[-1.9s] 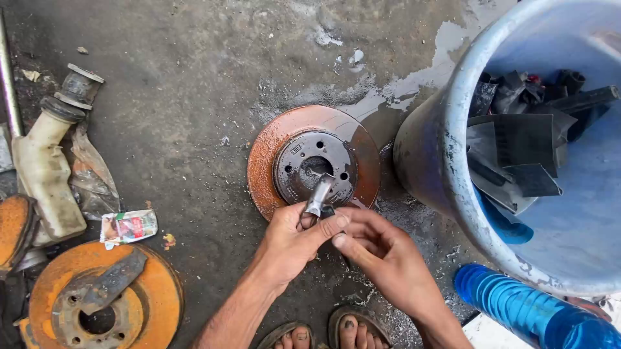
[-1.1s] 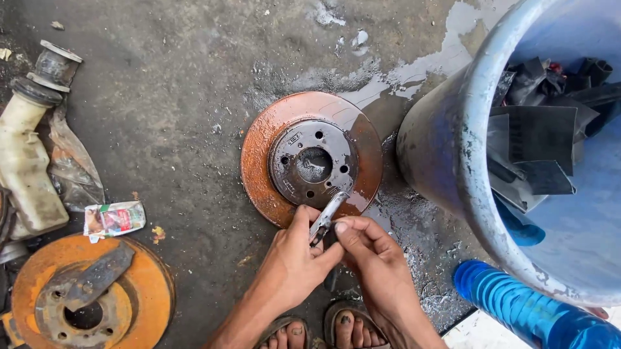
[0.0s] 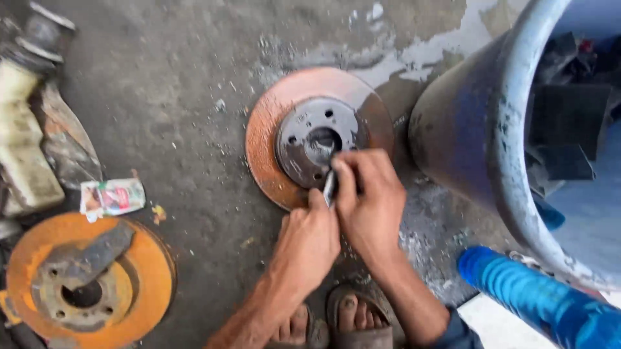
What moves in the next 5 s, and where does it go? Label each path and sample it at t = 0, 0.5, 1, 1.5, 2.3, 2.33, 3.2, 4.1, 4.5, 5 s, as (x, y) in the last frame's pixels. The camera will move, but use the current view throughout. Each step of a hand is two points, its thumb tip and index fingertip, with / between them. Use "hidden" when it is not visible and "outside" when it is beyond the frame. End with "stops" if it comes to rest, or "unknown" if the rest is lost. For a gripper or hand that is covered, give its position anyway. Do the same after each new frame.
small silver metal lever: (329, 186) (328, 185) (329, 185) (329, 186) (332, 182) (333, 182) (321, 179) (316, 179) stops
folded black sandpaper: (357, 184) (357, 185) (357, 184) (356, 181) (382, 165) (388, 171) (350, 181) hidden hidden hidden
left hand: (329, 209)/(324, 213) (327, 206)/(320, 211) (332, 205)/(320, 213) (316, 211)/(317, 213) (328, 200)/(318, 197) (330, 199)/(319, 198) (327, 186)/(326, 206) (310, 190)/(324, 212) stops
right hand: (341, 162)/(336, 163) (339, 163)/(334, 162) (340, 164)/(337, 167) (340, 163)/(340, 167) (358, 147)/(357, 147) (360, 153)/(359, 152) (328, 163)/(325, 163) (323, 157)/(322, 156) (316, 151)/(316, 148) (318, 150)/(316, 147)

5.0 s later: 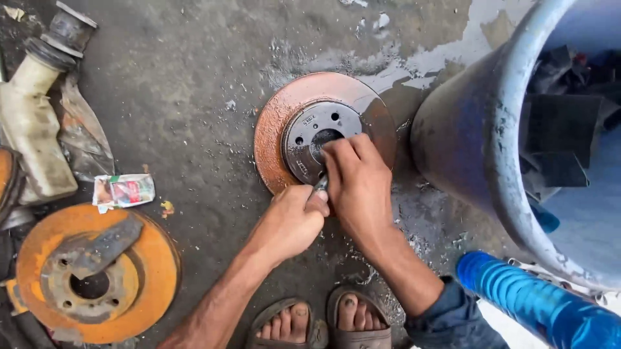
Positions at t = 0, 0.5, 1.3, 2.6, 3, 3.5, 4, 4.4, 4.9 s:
folded black sandpaper: hidden (395, 160) hidden (380, 183) hidden hidden hidden (399, 173) hidden
left hand: (318, 191)/(327, 213) (313, 202)/(324, 209) (321, 197)/(319, 209) (311, 183)/(323, 211) (306, 171)/(312, 200) (306, 177)/(311, 200) (306, 173)/(309, 201) (307, 177)/(312, 200) (303, 171)/(303, 190)
right hand: (327, 153)/(325, 150) (365, 144)/(366, 142) (329, 153)/(330, 151) (354, 168)/(355, 164) (331, 162)/(328, 161) (327, 158)/(325, 159) (324, 149)/(323, 147) (370, 153)/(372, 152) (331, 163)/(333, 160)

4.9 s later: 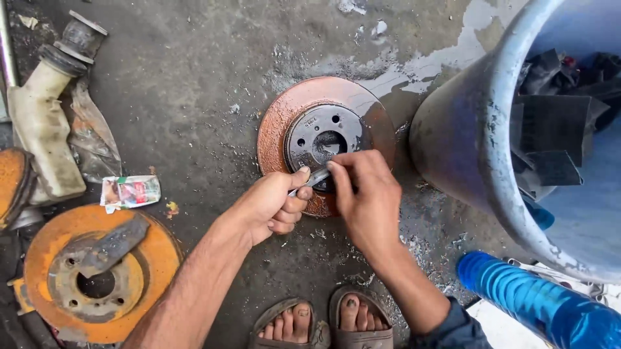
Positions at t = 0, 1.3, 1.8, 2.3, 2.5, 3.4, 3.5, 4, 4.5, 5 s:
small silver metal lever: (316, 177) (314, 179) (312, 180) (323, 181) (320, 182) (320, 183) (318, 189) (320, 189) (319, 194) (313, 190)
folded black sandpaper: hidden hidden hidden (367, 220) (366, 203) (342, 217) (343, 195) (348, 196) (344, 202) (338, 211)
left hand: (305, 173)/(304, 191) (303, 170)/(303, 195) (304, 171)/(304, 194) (305, 179)/(314, 203) (304, 188)/(319, 203) (305, 188)/(320, 211) (310, 191)/(319, 217) (312, 201)/(311, 194) (313, 201)/(311, 191) (302, 202)/(302, 190)
right hand: (332, 164)/(333, 161) (321, 143)/(322, 143) (319, 130)/(322, 130) (368, 191)/(349, 190) (353, 193)/(353, 185) (328, 189)/(326, 189) (328, 177)/(327, 175) (333, 177)/(329, 173) (328, 186)/(321, 180) (319, 196)/(314, 190)

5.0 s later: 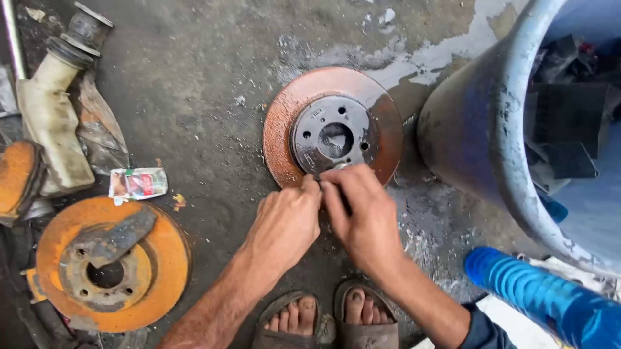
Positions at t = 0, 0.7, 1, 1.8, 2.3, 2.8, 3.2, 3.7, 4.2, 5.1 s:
small silver metal lever: (319, 180) (322, 187) (329, 182) (333, 222) (347, 220) (341, 218) (326, 179) (316, 178) (314, 176) (320, 178)
folded black sandpaper: (344, 201) (350, 201) (362, 179) (384, 254) (388, 266) (374, 279) (343, 260) (360, 207) (334, 198) (349, 182)
left hand: (308, 192)/(307, 180) (312, 192)/(307, 182) (310, 194)/(307, 185) (285, 228)/(319, 217) (289, 209)/(329, 221) (294, 231)/(329, 217) (329, 200)/(347, 200) (307, 185)/(317, 198) (298, 183)/(312, 196) (301, 184)/(316, 202)
right hand: (325, 186)/(320, 179) (332, 184)/(328, 180) (351, 164)/(347, 160) (361, 231)/(358, 210) (371, 228)/(368, 223) (364, 229)/(357, 244) (326, 254)/(319, 249) (349, 209)/(360, 175) (324, 219)/(317, 176) (339, 205)/(338, 161)

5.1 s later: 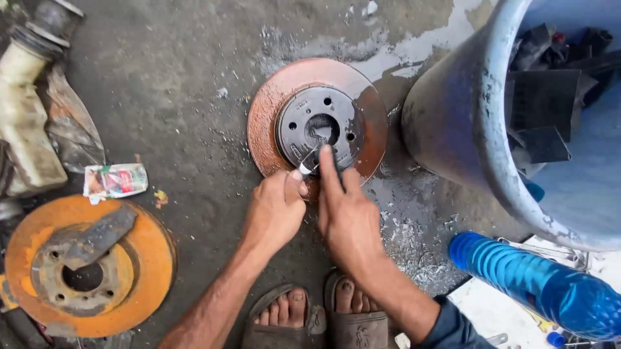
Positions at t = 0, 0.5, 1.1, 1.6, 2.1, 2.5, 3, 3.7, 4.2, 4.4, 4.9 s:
small silver metal lever: (307, 166) (306, 165) (297, 169) (302, 172) (298, 193) (304, 207) (308, 217) (259, 219) (306, 191) (298, 180) (317, 194)
folded black sandpaper: (336, 169) (331, 165) (320, 174) (332, 164) (372, 192) (372, 198) outside (545, 77) (437, 146) (600, 37) (581, 73)
left hand: (288, 172)/(303, 190) (293, 172)/(305, 191) (290, 176)/(301, 193) (289, 175)/(303, 193) (298, 202)/(310, 179) (309, 224)/(306, 187) (310, 236)/(315, 242) (257, 183)/(263, 242) (325, 154)/(336, 152) (289, 134)/(333, 168) (310, 164)/(341, 141)
right hand: (326, 192)/(324, 148) (322, 197)/(316, 151) (320, 206)/(301, 160) (332, 190)/(316, 140) (371, 199)/(360, 188) (350, 203)/(341, 203) (579, 196)/(553, 167) (501, 60)/(524, 58) (391, 133)/(340, 153) (550, 13)/(520, 43) (460, 82)/(454, 98)

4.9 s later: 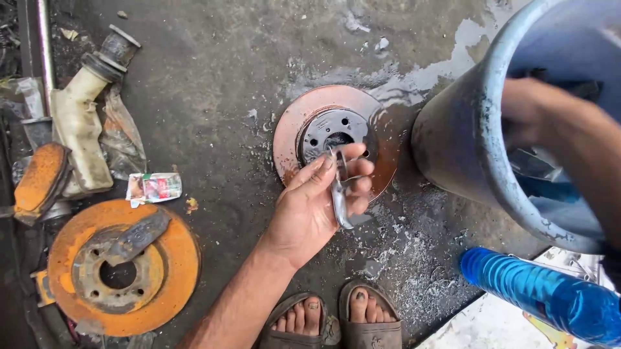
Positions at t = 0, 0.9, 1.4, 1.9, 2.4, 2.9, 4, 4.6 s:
small silver metal lever: (339, 195) (350, 186) (345, 184) (352, 190) (337, 186) (343, 197) (334, 182) (327, 186)
folded black sandpaper: (558, 97) (521, 161) (387, 224) (390, 238) (397, 224) (404, 201) (355, 177) (361, 200)
left hand: (334, 168)/(360, 150) (339, 163)/(366, 143) (337, 166)/(353, 160) (329, 159)/(338, 169) (313, 164)/(339, 153) (325, 203)/(330, 198) (337, 193)/(346, 215) (331, 207)/(335, 218)
right hand: (461, 107)/(457, 121) (487, 150)/(437, 143) (348, 225)/(345, 217) (377, 206)/(342, 209) (358, 217)/(354, 215) (363, 202)/(372, 190) (353, 188)/(353, 161) (361, 204)/(361, 203)

